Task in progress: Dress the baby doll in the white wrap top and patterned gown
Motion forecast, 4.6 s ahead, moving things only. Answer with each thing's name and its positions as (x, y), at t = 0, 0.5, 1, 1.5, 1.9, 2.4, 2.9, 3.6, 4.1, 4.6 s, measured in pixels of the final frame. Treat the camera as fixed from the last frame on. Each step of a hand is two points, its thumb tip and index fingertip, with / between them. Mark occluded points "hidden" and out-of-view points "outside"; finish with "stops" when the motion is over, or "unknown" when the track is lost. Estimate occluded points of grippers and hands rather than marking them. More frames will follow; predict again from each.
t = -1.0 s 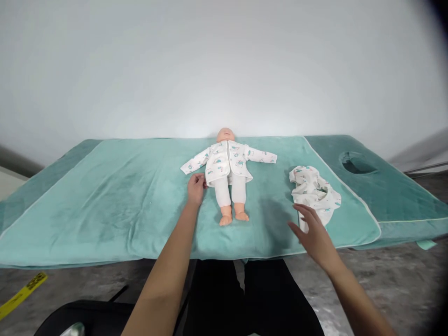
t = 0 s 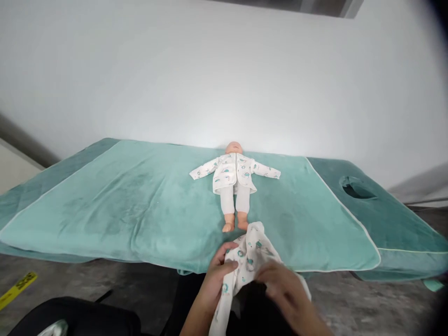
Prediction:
white patterned baby pants: (246, 259) (237, 271) (267, 237) (248, 225) (297, 249) (284, 248) (273, 239) (258, 265) (243, 246) (247, 242)
left hand: (237, 262)/(236, 247) (207, 261)/(209, 257) (236, 204)/(227, 179) (225, 177)/(234, 163) (274, 186)/(261, 187) (271, 201)/(267, 186) (252, 201)/(250, 186) (248, 218)/(248, 220) (244, 223)/(242, 222) (239, 221)/(242, 219)
right hand: (266, 283)/(262, 277) (251, 277)/(257, 278) (256, 192)/(255, 191) (251, 211)/(271, 201) (263, 164)/(254, 179) (264, 171)/(254, 178) (260, 204)/(244, 201) (252, 237)/(239, 230) (251, 226)/(248, 223) (257, 220)/(255, 222)

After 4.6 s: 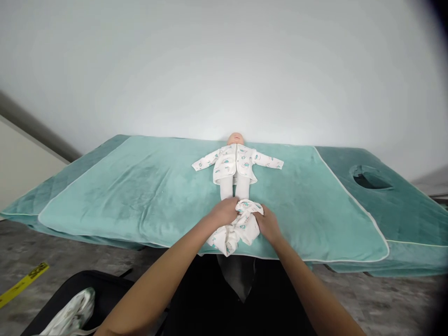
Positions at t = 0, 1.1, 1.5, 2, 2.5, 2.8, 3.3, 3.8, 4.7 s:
white patterned baby pants: (237, 228) (236, 210) (236, 201) (233, 200) (233, 202) (227, 207) (231, 203) (238, 205) (233, 201)
left hand: (236, 210)/(240, 208) (240, 193)/(240, 187) (234, 178)/(237, 175) (228, 171)/(234, 172) (226, 173)/(226, 172) (223, 175)/(224, 175) (219, 178)/(224, 177) (224, 190)/(228, 179) (220, 185)/(221, 179)
right hand: (254, 209)/(252, 212) (252, 187)/(252, 183) (253, 187)/(254, 180) (257, 187)/(258, 182) (254, 179)/(251, 179) (221, 187)/(225, 185) (222, 183)/(224, 182) (226, 174)/(226, 178) (220, 190)/(220, 188)

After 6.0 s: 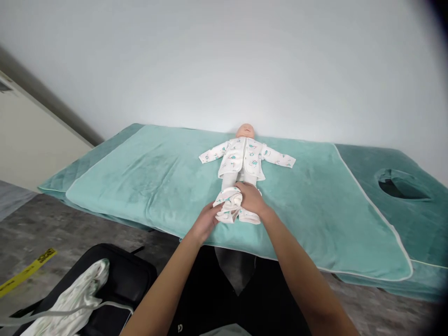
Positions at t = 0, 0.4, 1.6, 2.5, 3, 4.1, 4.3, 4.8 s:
white patterned baby pants: (232, 206) (234, 198) (240, 200) (237, 209) (238, 205) (241, 195) (242, 199) (242, 202)
left hand: (226, 203)/(228, 201) (223, 169)/(221, 175) (205, 170)/(203, 167) (229, 192)/(231, 190) (226, 181)/(233, 176) (236, 157)/(233, 160) (230, 158)/(228, 164) (227, 172)/(227, 172)
right hand: (235, 195)/(234, 194) (237, 189)/(237, 192) (279, 158)/(278, 158) (252, 195)/(254, 192) (253, 188)/(255, 187) (256, 161)/(258, 163) (256, 159)/(257, 162) (254, 158)/(257, 161)

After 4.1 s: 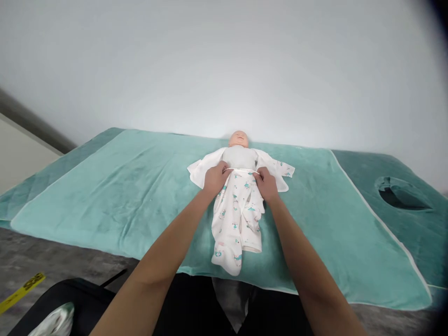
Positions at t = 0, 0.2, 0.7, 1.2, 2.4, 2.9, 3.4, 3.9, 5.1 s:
white patterned baby pants: (238, 213) (239, 218) (240, 223) (241, 214) (238, 211) (242, 210) stops
left hand: (232, 171)/(228, 173) (225, 173)/(223, 179) (222, 189)/(222, 188) (218, 170)/(215, 173) (218, 174)/(216, 175) (221, 178)/(218, 175) (219, 172)/(214, 172) (222, 169)/(221, 168) (224, 156)/(221, 160)
right hand: (254, 175)/(256, 176) (253, 173)/(255, 175) (252, 171)/(255, 174) (252, 160)/(256, 164) (250, 171)/(256, 174) (250, 168)/(248, 169) (249, 174)/(246, 169) (251, 167)/(250, 165) (240, 152)/(242, 155)

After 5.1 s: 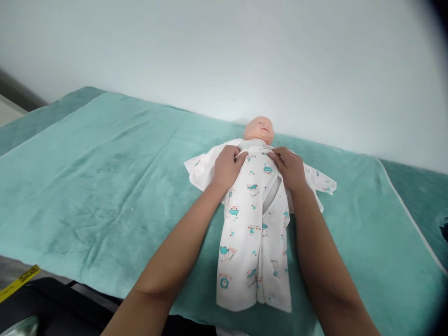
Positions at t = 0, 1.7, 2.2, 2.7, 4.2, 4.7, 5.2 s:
white patterned baby pants: (255, 224) (255, 217) (255, 212) (256, 210) (256, 232) (268, 259) (266, 280)
baby doll: (257, 175) (257, 172) (257, 170) (257, 172) (256, 189) stops
right hand: (271, 151)/(270, 154) (277, 171)/(281, 171) (277, 169)/(279, 164) (275, 174)/(273, 176) (280, 291)/(281, 289) (276, 309)/(283, 322) unknown

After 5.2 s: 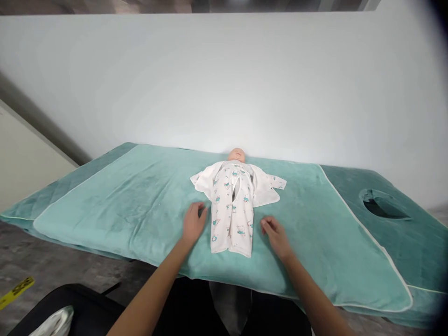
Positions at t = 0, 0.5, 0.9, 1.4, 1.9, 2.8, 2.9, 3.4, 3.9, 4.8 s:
left hand: (206, 209)/(206, 205) (214, 206)/(219, 200) (213, 203)/(216, 199) (211, 203)/(212, 204) (203, 193)/(198, 187) (203, 195)/(205, 190) (203, 195)/(205, 190) (202, 195)/(204, 189) (220, 194)/(231, 182) (217, 197)/(217, 190)

